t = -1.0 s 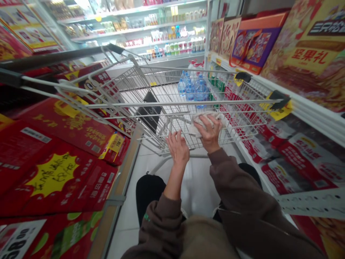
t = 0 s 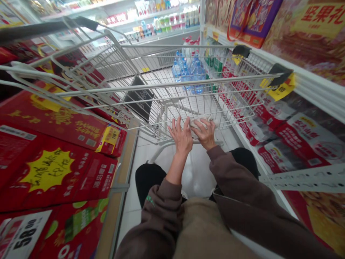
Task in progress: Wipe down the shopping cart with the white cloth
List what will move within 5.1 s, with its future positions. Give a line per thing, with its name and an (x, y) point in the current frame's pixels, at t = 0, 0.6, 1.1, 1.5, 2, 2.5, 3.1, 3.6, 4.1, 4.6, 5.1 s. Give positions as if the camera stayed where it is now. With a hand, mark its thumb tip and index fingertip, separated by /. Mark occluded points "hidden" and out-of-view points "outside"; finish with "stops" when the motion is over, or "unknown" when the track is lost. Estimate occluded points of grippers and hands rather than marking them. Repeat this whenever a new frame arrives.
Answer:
white cloth: (202, 124) (209, 132) (224, 102) (231, 102) (225, 109) (232, 115) (218, 120) (221, 127) (239, 118) (255, 99) (254, 93)
metal wire shopping cart: (168, 94) (169, 94) (169, 90) (169, 89) (171, 92) (171, 93) (175, 92) (175, 93) (174, 92) (181, 94) (185, 94)
left hand: (188, 128)/(188, 119) (198, 125)/(196, 117) (206, 113)/(204, 102) (204, 115)/(204, 109) (204, 117)/(204, 110) (206, 117)/(204, 110) (206, 117)/(204, 111) (207, 119)/(205, 113) (233, 114)/(228, 107) (229, 114)/(225, 110) (229, 116)/(225, 110)
right hand: (196, 132)/(192, 131) (206, 131)/(201, 130) (216, 113)/(211, 109) (223, 114)/(218, 109) (220, 113)/(214, 111) (225, 116)/(221, 116) (213, 126)/(210, 125) (214, 128)/(211, 127) (233, 121)/(229, 119) (246, 109)/(240, 106) (245, 104)/(240, 102)

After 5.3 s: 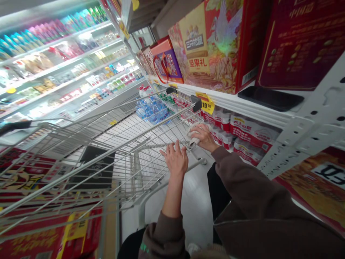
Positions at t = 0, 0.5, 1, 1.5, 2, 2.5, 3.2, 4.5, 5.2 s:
white cloth: (196, 132) (201, 119) (202, 131) (202, 140) (194, 142) (214, 139) (214, 139) (195, 135) (161, 157)
metal wire shopping cart: (129, 149) (129, 147) (129, 149) (131, 150) (131, 148) (132, 150) (133, 150) (126, 152) (115, 159)
left hand: (181, 145)/(178, 140) (181, 146)/(178, 140) (181, 146)/(178, 140) (183, 146)/(178, 141) (182, 147)/(178, 141) (184, 149)/(179, 142) (185, 149)/(179, 142) (185, 153)/(178, 143) (164, 165)/(173, 150)
right hand: (190, 133)/(190, 136) (196, 125)/(195, 129) (198, 134)/(196, 135) (197, 141)/(196, 143) (190, 149)/(188, 149) (211, 141)/(209, 137) (210, 142)/(211, 138) (198, 139)/(198, 127) (164, 154)/(153, 147)

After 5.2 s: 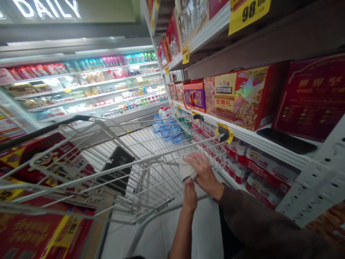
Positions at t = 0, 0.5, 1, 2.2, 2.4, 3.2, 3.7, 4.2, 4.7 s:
white cloth: (188, 169) (185, 202) (187, 205) (185, 195) (192, 204) (188, 193) (184, 200) (184, 202) (189, 204)
left hand: (191, 177)/(196, 166) (183, 199)/(180, 190) (184, 203)/(183, 194) unknown
right hand: (191, 167)/(185, 158) (187, 183)/(185, 179) unknown

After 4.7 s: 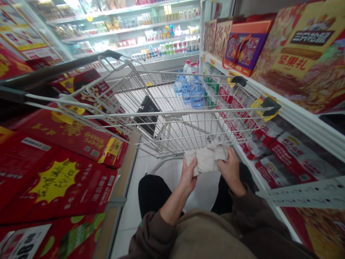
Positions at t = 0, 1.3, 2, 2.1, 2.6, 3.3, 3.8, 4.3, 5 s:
white cloth: (205, 158) (204, 170) (200, 170) (198, 169) (198, 167) (199, 167) (197, 165) (213, 149) (250, 103)
left hand: (197, 157)/(191, 151) (199, 163)/(201, 164) (199, 172)/(197, 161) (198, 170)/(196, 161) (199, 169)/(196, 161) (197, 169)/(195, 161) (196, 162)/(191, 147) (200, 150)/(215, 138) (237, 110)/(259, 93)
right hand: (219, 159)/(219, 147) (205, 173)/(199, 163) (203, 174)/(198, 167) (201, 180)/(197, 165) (200, 180)/(200, 163) (199, 179)/(199, 167) (208, 174)/(200, 170) (232, 150)/(231, 135) (257, 107)/(253, 95)

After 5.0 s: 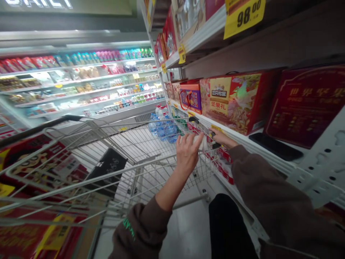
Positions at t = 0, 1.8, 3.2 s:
white cloth: (199, 142) (213, 151) (174, 153)
metal wire shopping cart: (139, 162) (134, 167) (132, 165)
left hand: (193, 149)/(202, 134) (207, 153)/(217, 147) (169, 154)/(178, 148)
right hand: (212, 138)/(207, 129) (196, 137)/(194, 136) (193, 142)/(195, 145)

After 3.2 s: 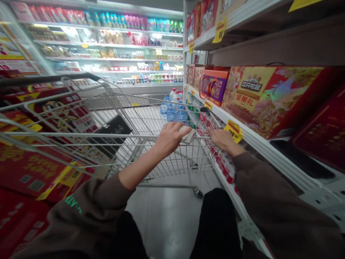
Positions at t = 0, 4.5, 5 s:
white cloth: (187, 135) (80, 123) (97, 122)
left hand: (181, 135)/(192, 131) (84, 128)/(84, 116) (108, 127)/(100, 119)

